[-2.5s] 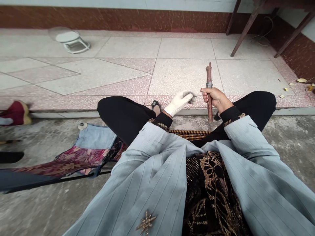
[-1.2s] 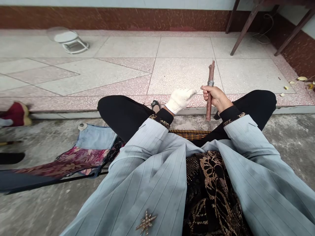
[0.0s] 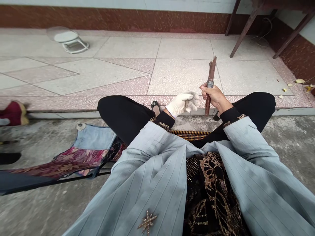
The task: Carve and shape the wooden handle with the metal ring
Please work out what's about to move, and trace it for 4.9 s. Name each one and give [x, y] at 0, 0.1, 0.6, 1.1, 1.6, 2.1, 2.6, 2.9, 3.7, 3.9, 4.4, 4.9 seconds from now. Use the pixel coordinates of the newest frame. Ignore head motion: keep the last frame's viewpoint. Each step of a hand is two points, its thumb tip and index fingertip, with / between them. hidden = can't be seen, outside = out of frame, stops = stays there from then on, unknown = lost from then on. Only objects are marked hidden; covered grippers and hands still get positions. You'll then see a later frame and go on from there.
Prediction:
wooden stick with metal wire ring: [210, 87] [209, 89] [209, 93] [204, 94] [212, 85] [218, 82] [221, 82] [221, 82] [224, 83] [224, 82] [215, 85] [206, 95]
left hand: [196, 96]/[197, 98] [199, 102]/[201, 97] [194, 93]/[196, 93] [185, 86]/[187, 93] [194, 96]/[197, 97] [193, 96]/[195, 89] [189, 93]/[185, 84] [188, 89]/[189, 84] [185, 92]/[186, 100] [183, 88]/[186, 96] [184, 89]/[183, 91] [190, 89]/[189, 90]
right hand: [199, 87]/[202, 87] [199, 88]/[203, 89] [199, 90]/[203, 91] [195, 93]/[197, 93] [201, 84]/[205, 86] [206, 79]/[210, 82] [211, 76]/[213, 80] [211, 76]/[214, 80] [214, 76]/[217, 80] [216, 74]/[219, 79] [204, 82]/[207, 85] [196, 99]/[198, 95]

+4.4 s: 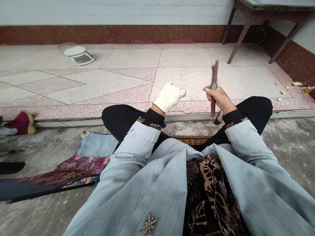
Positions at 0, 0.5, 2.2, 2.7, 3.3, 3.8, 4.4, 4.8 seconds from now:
wooden stick with metal wire ring: [214, 90] [205, 100] [209, 96] [213, 95] [210, 97] [209, 98] [212, 95] [214, 95]
left hand: [184, 95]/[183, 97] [190, 94]/[188, 96] [184, 86]/[182, 71] [167, 77]/[174, 71] [174, 81]/[177, 71] [185, 95]/[185, 90] [179, 92]/[175, 96] [171, 74]/[171, 80]
right hand: [203, 88]/[205, 90] [196, 104]/[197, 100] [202, 100]/[202, 99] [202, 94]/[205, 95] [200, 101]/[199, 98] [200, 103]/[201, 103] [203, 98]/[204, 98] [204, 95]/[205, 95]

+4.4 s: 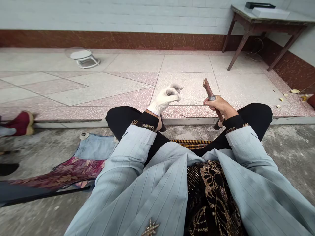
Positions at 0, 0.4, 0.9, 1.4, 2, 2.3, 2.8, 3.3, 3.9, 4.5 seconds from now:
wooden stick with metal wire ring: [213, 101] [215, 100] [215, 91] [199, 99] [200, 102] [203, 100] [209, 108] [212, 104] [210, 95] [216, 96]
left hand: [181, 97]/[178, 101] [174, 80]/[174, 86] [173, 106]/[171, 108] [194, 99]/[198, 96] [190, 110]/[188, 111] [194, 114]/[193, 115] [194, 107]/[196, 110] [197, 113]/[198, 116] [198, 111]/[199, 114] [197, 110]/[197, 114]
right hand: [204, 104]/[205, 103] [205, 100]/[206, 100] [209, 90]/[209, 91] [191, 98]/[194, 99] [195, 100]/[193, 100] [201, 102]/[199, 98] [208, 114]/[203, 114] [206, 107]/[207, 107] [206, 94]/[207, 97] [210, 96]/[210, 97]

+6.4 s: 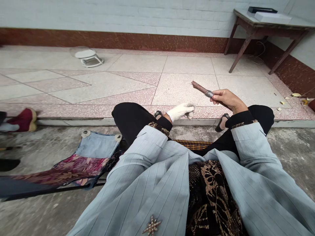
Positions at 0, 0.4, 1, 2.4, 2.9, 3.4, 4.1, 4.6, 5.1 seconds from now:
wooden stick with metal wire ring: [214, 98] [206, 95] [238, 83] [204, 97] [214, 109] [208, 103] [207, 101] [208, 96] [209, 94]
left hand: [195, 108]/[195, 112] [200, 113]/[201, 117] [190, 109]/[190, 114] [195, 108]/[202, 110] [198, 120]/[199, 123] [195, 114]/[196, 117] [195, 120]/[196, 123] [196, 114]/[197, 118] [197, 113]/[200, 113]
right hand: [211, 97]/[210, 99] [205, 93]/[203, 95] [240, 76]/[236, 83] [199, 97]/[200, 96] [208, 111]/[210, 111] [206, 104]/[205, 106] [203, 101]/[204, 103] [204, 93]/[205, 96] [206, 91]/[206, 95]

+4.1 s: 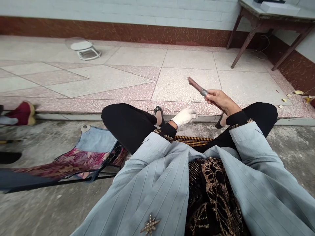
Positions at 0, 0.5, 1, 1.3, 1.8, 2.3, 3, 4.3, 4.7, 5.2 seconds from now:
wooden stick with metal wire ring: [209, 97] [210, 92] [211, 90] [210, 90] [211, 91] [207, 96] [211, 90] [210, 118] [208, 103] [211, 97]
left hand: [195, 116]/[197, 120] [197, 111]/[198, 115] [198, 110]/[200, 109] [197, 109]/[199, 109] [195, 109]/[198, 109] [193, 110]/[195, 113] [189, 104]/[191, 106] [197, 112]/[197, 114] [198, 106]/[198, 109] [200, 105]/[200, 107]
right hand: [204, 98]/[205, 99] [205, 89]/[207, 92] [207, 87]/[207, 91] [206, 89]/[206, 91] [207, 88]/[208, 91] [203, 97]/[199, 92] [207, 87]/[206, 90] [210, 124]/[208, 123] [205, 103]/[199, 102] [208, 98]/[203, 93]

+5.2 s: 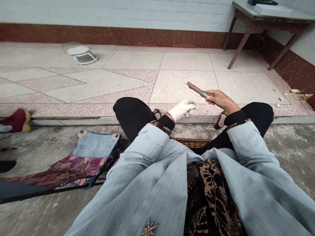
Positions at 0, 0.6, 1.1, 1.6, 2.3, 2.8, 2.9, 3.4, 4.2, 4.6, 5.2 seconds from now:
wooden stick with metal wire ring: [209, 98] [207, 97] [204, 100] [205, 99] [211, 105] [208, 116] [208, 113] [212, 103] [209, 104] [211, 118] [207, 102]
left hand: [197, 106]/[197, 109] [195, 103]/[198, 104] [195, 101]/[197, 102] [195, 103]/[196, 105] [196, 108]/[197, 110] [195, 111]/[195, 113] [196, 111]/[195, 114] [198, 113]/[198, 117] [198, 113]/[198, 117] [196, 115]/[197, 117] [198, 113]/[199, 117]
right hand: [205, 99]/[201, 95] [203, 98]/[198, 93] [200, 100]/[194, 95] [201, 99]/[197, 94] [205, 105]/[205, 103] [207, 119]/[201, 120] [207, 117]/[202, 117] [207, 105]/[207, 106] [204, 104]/[203, 105] [207, 124]/[208, 123] [204, 102]/[202, 102]

